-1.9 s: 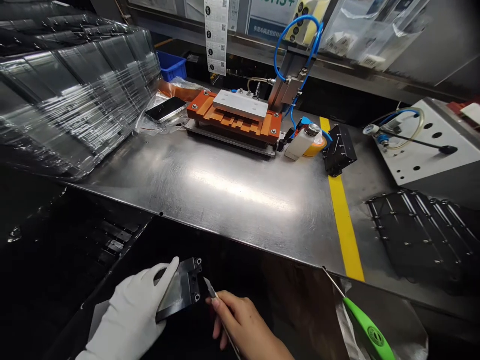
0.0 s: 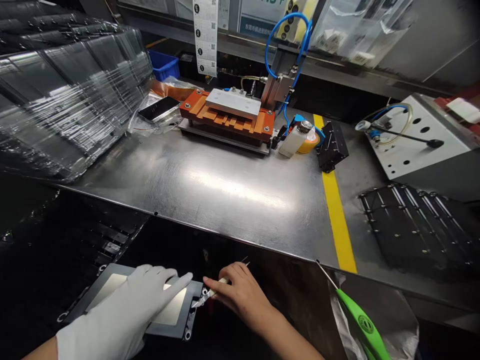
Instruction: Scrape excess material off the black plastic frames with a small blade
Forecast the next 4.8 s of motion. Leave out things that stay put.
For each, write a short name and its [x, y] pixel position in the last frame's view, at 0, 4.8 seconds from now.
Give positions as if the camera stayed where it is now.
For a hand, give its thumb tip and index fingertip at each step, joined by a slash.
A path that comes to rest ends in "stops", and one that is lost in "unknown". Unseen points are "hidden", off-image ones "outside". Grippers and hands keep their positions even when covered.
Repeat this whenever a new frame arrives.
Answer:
small metal craft blade: [217, 287] [202, 296]
right hand: [214, 293]/[204, 279] [205, 294]/[188, 304]

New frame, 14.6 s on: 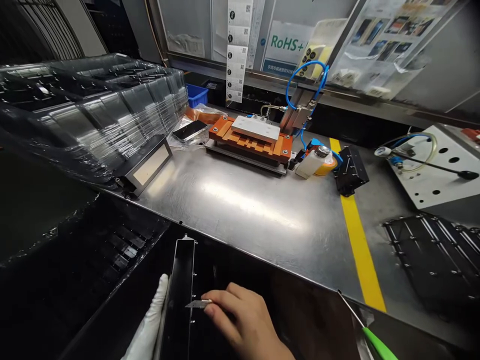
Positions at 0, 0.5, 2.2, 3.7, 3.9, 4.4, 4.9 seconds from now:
black plastic frame with pale panel: [179, 305] [180, 303] [199, 319] [198, 310] [197, 306] [199, 306] [185, 298]
small metal craft blade: [203, 304] [199, 318] [245, 281] [241, 288] [230, 304] [237, 304] [231, 299]
left hand: [170, 277]/[185, 276] [172, 281]/[186, 280] [194, 300]/[194, 288] [194, 313]/[195, 270] [194, 311]/[193, 268] [194, 308]/[195, 269] [185, 295]/[188, 280]
right hand: [206, 318]/[201, 310] [204, 316]/[200, 311] [237, 290]/[229, 284] [242, 291]/[229, 294] [230, 307]/[220, 318] [227, 325]/[227, 319] [234, 298]/[223, 315]

